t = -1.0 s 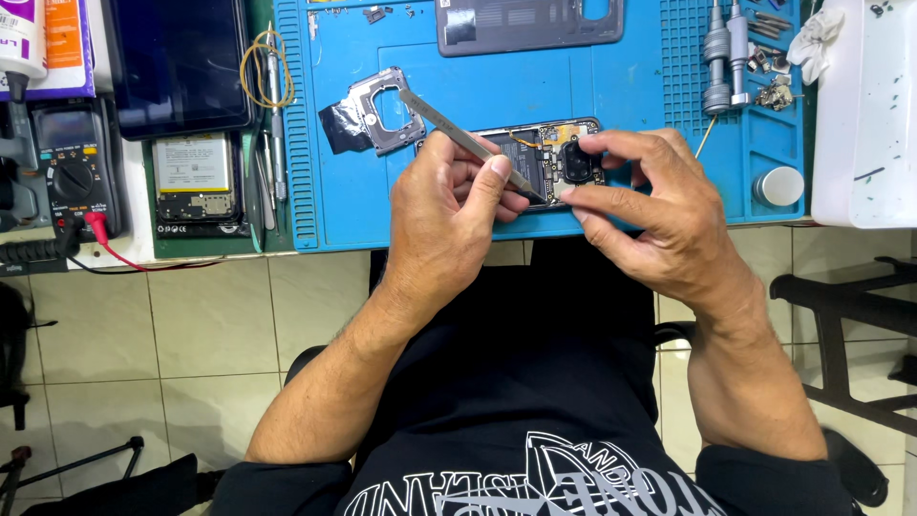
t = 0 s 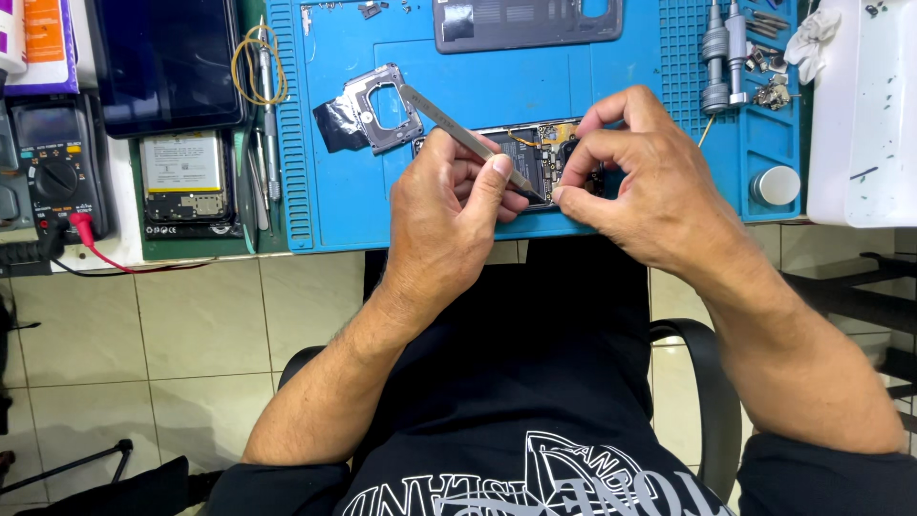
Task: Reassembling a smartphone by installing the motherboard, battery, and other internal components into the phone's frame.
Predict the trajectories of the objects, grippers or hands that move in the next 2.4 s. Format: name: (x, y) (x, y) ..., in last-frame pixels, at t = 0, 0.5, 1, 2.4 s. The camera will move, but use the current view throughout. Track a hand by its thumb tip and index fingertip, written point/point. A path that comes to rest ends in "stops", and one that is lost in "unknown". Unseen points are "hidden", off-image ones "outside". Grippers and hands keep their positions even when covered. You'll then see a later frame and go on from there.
left hand: (505, 156)/(497, 154) (507, 155)/(499, 156) (486, 151)/(483, 147) (392, 153)/(338, 51)
right hand: (559, 193)/(565, 189) (559, 196)/(569, 194) (582, 215)/(564, 192) (552, 214)/(553, 181)

